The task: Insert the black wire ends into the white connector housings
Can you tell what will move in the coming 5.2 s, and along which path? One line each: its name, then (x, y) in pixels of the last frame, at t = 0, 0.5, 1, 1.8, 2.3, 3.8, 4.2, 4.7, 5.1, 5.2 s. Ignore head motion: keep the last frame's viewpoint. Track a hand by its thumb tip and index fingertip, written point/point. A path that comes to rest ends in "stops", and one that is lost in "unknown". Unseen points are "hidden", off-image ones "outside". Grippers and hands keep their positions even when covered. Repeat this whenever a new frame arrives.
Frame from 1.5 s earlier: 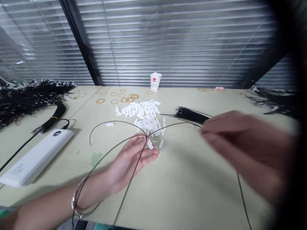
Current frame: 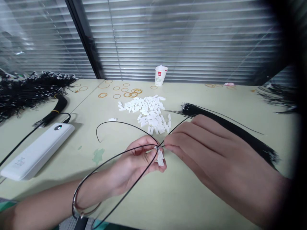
white connector housing with black wires: (160, 157) (160, 157) (162, 159) (159, 157) (159, 158) (162, 160) (160, 157) (163, 159) (164, 161) (164, 161)
single black wire: hidden hidden hidden (204, 126) (227, 148) (229, 151) (228, 151) (179, 148) (244, 171) (243, 170)
single black wire: hidden hidden hidden hidden hidden (211, 125) (241, 138) (208, 133) (215, 136) (215, 136)
left hand: (157, 151)/(157, 154) (158, 151)/(159, 152) (159, 153)/(159, 151) (160, 154)/(155, 155) (162, 154)/(155, 156) (163, 157)/(160, 157) (161, 155)/(159, 152) (163, 155)/(161, 150) (164, 156)/(165, 155) (166, 157)/(165, 155)
right hand: (180, 148)/(166, 152) (179, 150)/(166, 153) (182, 153)/(169, 157) (178, 151)/(171, 161) (172, 151)/(170, 162) (167, 109)/(167, 107) (196, 70)/(187, 66) (181, 166)/(170, 167) (182, 159)/(173, 162) (183, 159)/(173, 163)

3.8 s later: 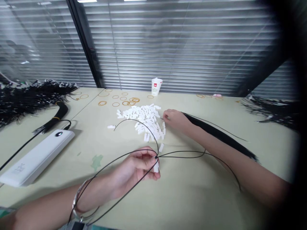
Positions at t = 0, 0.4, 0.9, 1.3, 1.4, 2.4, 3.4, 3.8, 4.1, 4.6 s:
white connector housing with black wires: (156, 165) (155, 162) (157, 164) (158, 166) (158, 166) (160, 170) (160, 181) (157, 166) (158, 168) (158, 170)
single black wire: (211, 155) (210, 155) (172, 153) (222, 172) (221, 171) (211, 157) (205, 166) (199, 158) (204, 158) (203, 157)
single black wire: (201, 133) (221, 144) (192, 140) (200, 142) (200, 143) (200, 146) (195, 145) (204, 148) (207, 148) (200, 155)
left hand: (157, 161)/(155, 162) (156, 160)/(154, 157) (157, 160)/(156, 155) (158, 161)/(159, 160) (160, 162)/(159, 160) (160, 164)/(156, 163) (166, 175)/(157, 172) (161, 163)/(157, 158) (159, 165)/(158, 162) (160, 168)/(157, 164)
right hand: (162, 118)/(163, 115) (183, 87)/(176, 84) (172, 168)/(163, 170) (174, 163)/(166, 166) (175, 163)/(166, 167) (177, 168)/(166, 169) (172, 173)/(163, 183) (168, 160)/(161, 163) (167, 164)/(163, 165) (166, 166)/(163, 170)

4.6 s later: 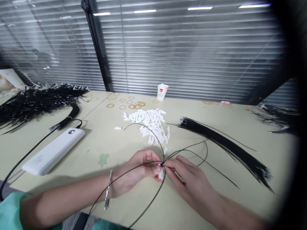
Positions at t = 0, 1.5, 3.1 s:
white connector housing with black wires: (161, 172) (164, 172) (161, 165)
single black wire: (206, 162) (206, 154) (200, 153)
single black wire: (204, 160) (212, 161) (210, 167)
left hand: (163, 170)/(160, 166) (163, 169)/(163, 164) (168, 165)/(161, 163)
right hand: (169, 169)/(166, 172) (174, 168)/(169, 171) (166, 171)/(164, 163)

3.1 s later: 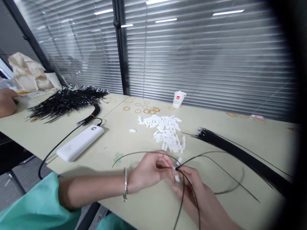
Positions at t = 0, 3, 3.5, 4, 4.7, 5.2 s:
white connector housing with black wires: (176, 174) (178, 171) (177, 172) (176, 171) (179, 154) (181, 144)
rubber-banded bundle of black wires: (94, 114) hidden (31, 96) (30, 40) (65, 78) (85, 100)
right hand: (180, 181)/(179, 173) (178, 172)/(174, 174) (177, 174)/(177, 180) (176, 173)/(173, 175) unknown

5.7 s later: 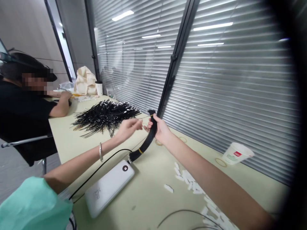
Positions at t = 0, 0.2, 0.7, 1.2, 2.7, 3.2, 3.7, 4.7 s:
rubber-banded bundle of black wires: (150, 137) (153, 139) (153, 139) (161, 143) hidden hidden hidden hidden
stray black wire: (144, 118) (145, 118) (145, 119) (137, 130) hidden hidden (115, 173) (115, 173)
left hand: (143, 124)/(143, 125) (142, 117)/(143, 114) (143, 122)/(144, 119) (133, 116)/(134, 115) unknown
right hand: (152, 115)/(146, 117) (155, 115)/(149, 117) (153, 115)/(148, 117) (165, 114)/(160, 118) outside unknown

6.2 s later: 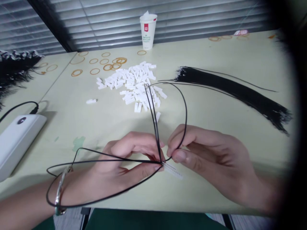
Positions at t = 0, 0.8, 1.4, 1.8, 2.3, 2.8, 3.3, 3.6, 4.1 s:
white connector housing with black wires: (170, 169) (172, 173) (173, 173) (171, 173) (170, 172) (163, 163) (163, 159) (168, 154) (164, 157)
single black wire: (186, 109) (186, 111) (191, 113) (192, 113) (189, 112) (184, 110) (181, 105) (196, 104) (190, 101)
left hand: (156, 170)/(165, 150) (153, 170)/(166, 147) (152, 172)/(162, 149) (152, 170)/(162, 148) (152, 170)/(164, 150) (154, 167)/(166, 150) (157, 161)/(161, 146) (163, 164)/(163, 151) (161, 166)/(153, 146)
right hand: (172, 153)/(175, 161) (170, 165)/(178, 166) (173, 170)/(182, 173) (173, 169)/(188, 172) (170, 169)/(183, 172) (167, 166)/(175, 170) (167, 160)/(169, 162) (167, 155)/(169, 154) (164, 157)/(164, 152)

